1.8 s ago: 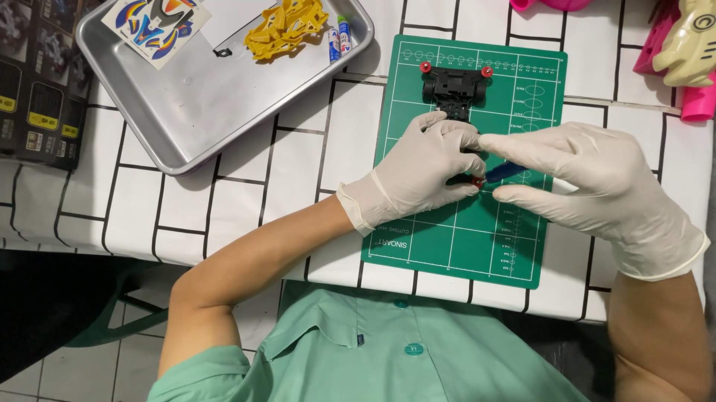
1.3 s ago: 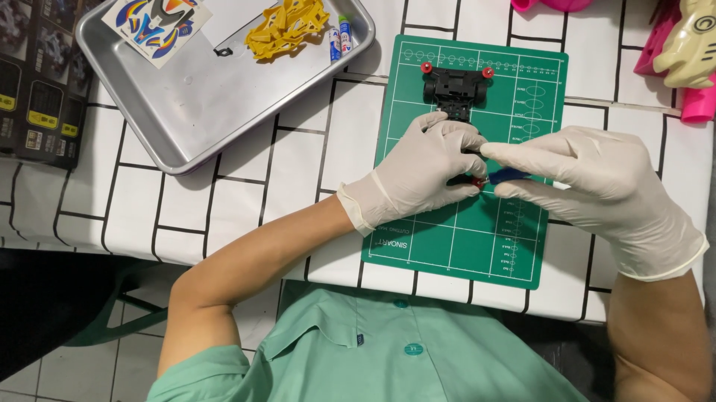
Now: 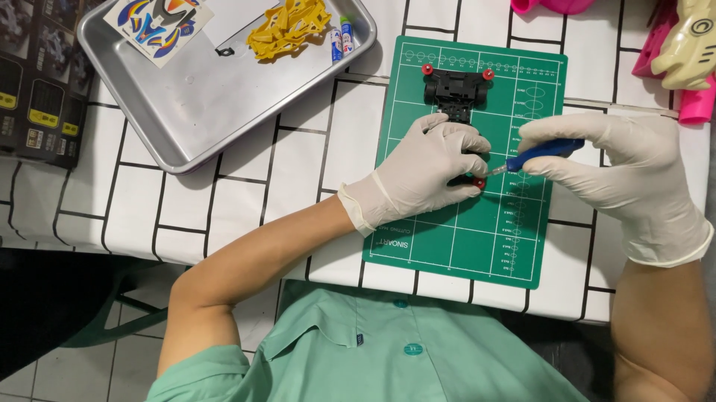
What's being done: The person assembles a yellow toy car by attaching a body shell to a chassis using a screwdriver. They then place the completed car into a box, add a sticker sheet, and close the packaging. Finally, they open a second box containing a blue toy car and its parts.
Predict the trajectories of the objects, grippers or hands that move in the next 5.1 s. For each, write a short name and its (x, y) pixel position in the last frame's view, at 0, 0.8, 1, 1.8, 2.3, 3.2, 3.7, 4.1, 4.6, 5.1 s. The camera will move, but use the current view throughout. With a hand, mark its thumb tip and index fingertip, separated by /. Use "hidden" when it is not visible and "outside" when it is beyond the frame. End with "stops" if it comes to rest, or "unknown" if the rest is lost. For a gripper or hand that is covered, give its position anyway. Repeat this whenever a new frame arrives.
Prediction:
blue-handled screwdriver: (535, 154) (520, 170) (516, 177) (578, 83) (569, 90) (576, 89) stops
yellow car body shell: (290, 27) (290, 27) (290, 27) (290, 27) (290, 27) (290, 27) (290, 27) (290, 27) (289, 27) (275, 0)
left hand: (478, 193)/(482, 177) (479, 192)/(480, 178) (480, 191)/(480, 178) (477, 199)/(482, 178) (428, 75)/(428, 42) (273, 32)/(267, 25) (228, 65)/(250, 61) (215, 53)/(237, 47) (273, 68)/(266, 18) (292, 33)/outside
right hand: (520, 162)/(528, 137) (504, 178)/(512, 152) (491, 194)/(517, 160) (570, 88)/(595, 94) (567, 97)/(590, 100) (596, 84)/(605, 67) stops

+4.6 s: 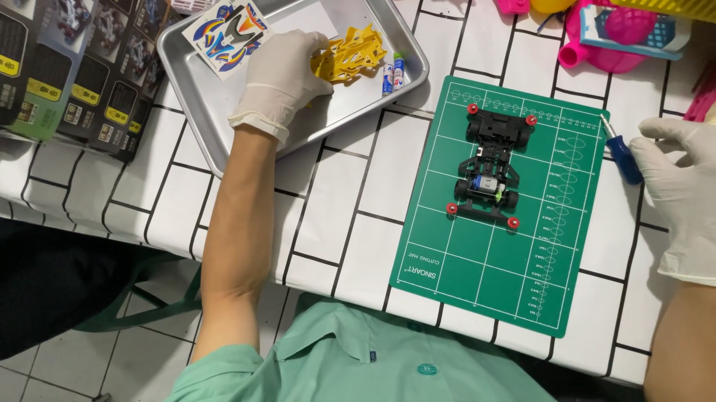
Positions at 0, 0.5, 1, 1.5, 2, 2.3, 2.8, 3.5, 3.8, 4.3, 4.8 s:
yellow car body shell: (348, 56) (347, 34) (380, 30) (471, 115) (504, 149) (542, 118) (531, 125) (533, 146) (533, 150) (515, 163) (500, 162)
left hand: (325, 89)/(326, 45) (353, 62)/outside (369, 17)/outside (462, 77)/(448, 75) (497, 118)/(497, 80) (508, 181)/(503, 97) (504, 174)/(506, 123) (503, 189)/(504, 149) (504, 192)/(507, 153) (475, 136)/(485, 88) (491, 132)/(494, 92)
right hand: (638, 140)/(647, 126) (639, 137)/(649, 123) (644, 140)/(652, 120) (525, 189)/(546, 160) (522, 190)/(535, 148) (561, 159)/(577, 129) (555, 164)/(568, 138) (527, 207)/(564, 112) (528, 207)/(558, 115) (513, 212)/(526, 137) (498, 212)/(511, 143)

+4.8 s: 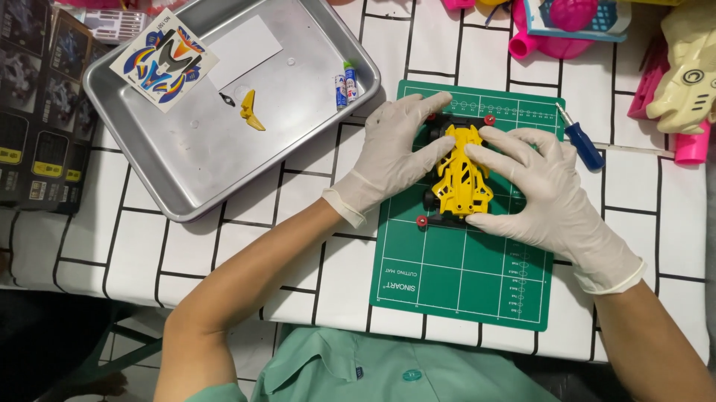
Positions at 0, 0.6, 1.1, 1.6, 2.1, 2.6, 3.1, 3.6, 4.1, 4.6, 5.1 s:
black car chassis with red rollers: (455, 170) (455, 174) (457, 180) (458, 180) (463, 176) (463, 179) (460, 180) (457, 182) (453, 185) stops
left hand: (450, 139)/(448, 97) (457, 156)/(454, 106) (463, 163)/(458, 108) (466, 162)/(461, 111) (463, 157)/(463, 108) (455, 140)/(461, 114) (454, 142)/(464, 117) (454, 144)/(464, 124) (451, 144)/(456, 126) (446, 228)/(455, 187) (437, 222)/(453, 189)
right hand: (467, 219)/(470, 151) (463, 221)/(463, 152) (466, 227)/(466, 157) (464, 226)/(461, 157) (470, 218)/(462, 157) (478, 228)/(469, 162) (472, 223)/(465, 161) (465, 219)/(461, 159) (464, 218)/(454, 163) stops

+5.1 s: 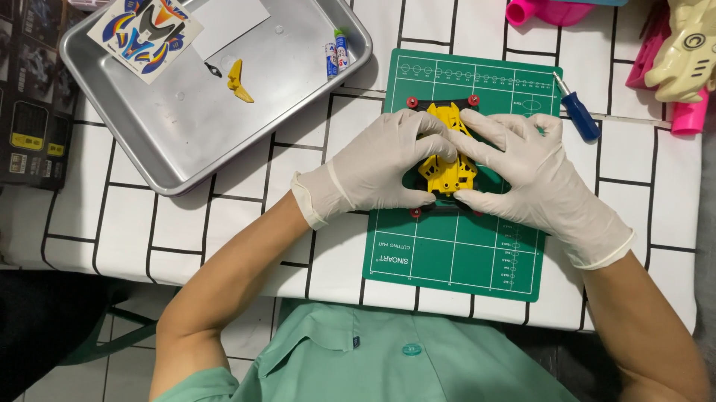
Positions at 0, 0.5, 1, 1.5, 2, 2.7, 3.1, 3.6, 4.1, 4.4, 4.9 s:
small black body latch: (214, 69) (214, 69) (214, 69) (214, 69) (214, 69) (214, 69) (214, 69) (214, 69) (214, 69) (224, 74) (228, 63)
left hand: (431, 195)/(447, 161) (446, 199)/(452, 149) (446, 194)/(452, 147) (449, 185)/(454, 136) (449, 184)/(455, 137) (449, 185)/(444, 138) (432, 153)/(434, 126) (346, 49)/(336, 50) (209, 62)/(202, 55) (223, 69)/(214, 64) (201, 74)/(219, 65)
right hand: (456, 191)/(447, 131) (454, 189)/(449, 135) (458, 191)/(448, 129) (459, 179)/(455, 123) (458, 180)/(456, 124) (454, 183)/(457, 125) (455, 185)/(454, 129) (458, 184)/(456, 128) (471, 178)/(476, 120) (478, 171)/(486, 117) (485, 163)/(495, 112)

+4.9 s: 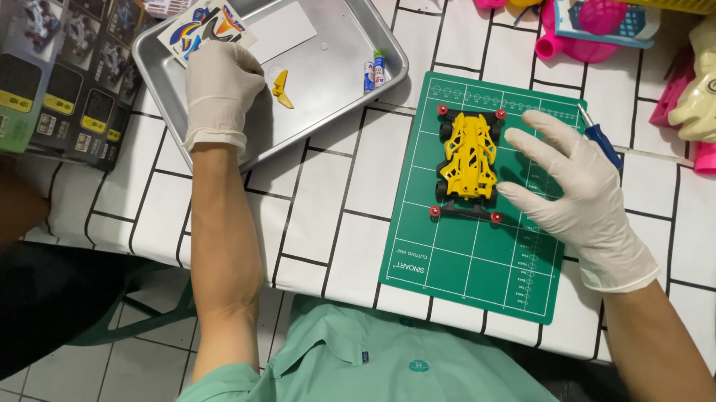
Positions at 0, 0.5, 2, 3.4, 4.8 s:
small black body latch: (274, 72) (285, 59) hidden hidden (456, 192)
left hand: (245, 81)/(262, 75) (288, 71)/(280, 54) (457, 170)/(488, 155) (457, 185)/(480, 161) (454, 179)/(481, 159)
right hand: (501, 182)/(513, 135) (511, 168)/(524, 128) (474, 192)/(465, 195) (475, 189)/(460, 196) (470, 192)/(468, 199)

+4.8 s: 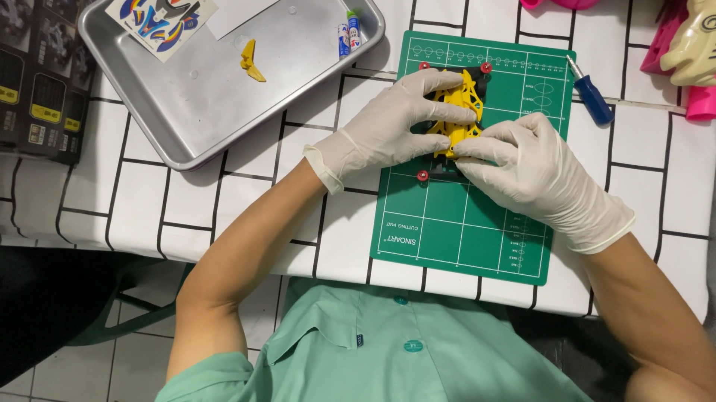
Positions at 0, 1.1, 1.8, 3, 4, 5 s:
small yellow spoiler wing: (249, 61) (249, 61) hidden (415, 67) (474, 127) (469, 148)
left hand: (446, 143)/(474, 119) (446, 144)/(471, 114) (315, 37)/(315, 22) (402, 71)/(419, 62) (471, 136)/(479, 112) (443, 145)/(458, 144)
right hand: (465, 155)/(463, 162) (486, 129)/(486, 127) (500, 127)/(500, 112) (512, 120)/(512, 101) (483, 131)/(484, 126) (485, 137)/(473, 147)

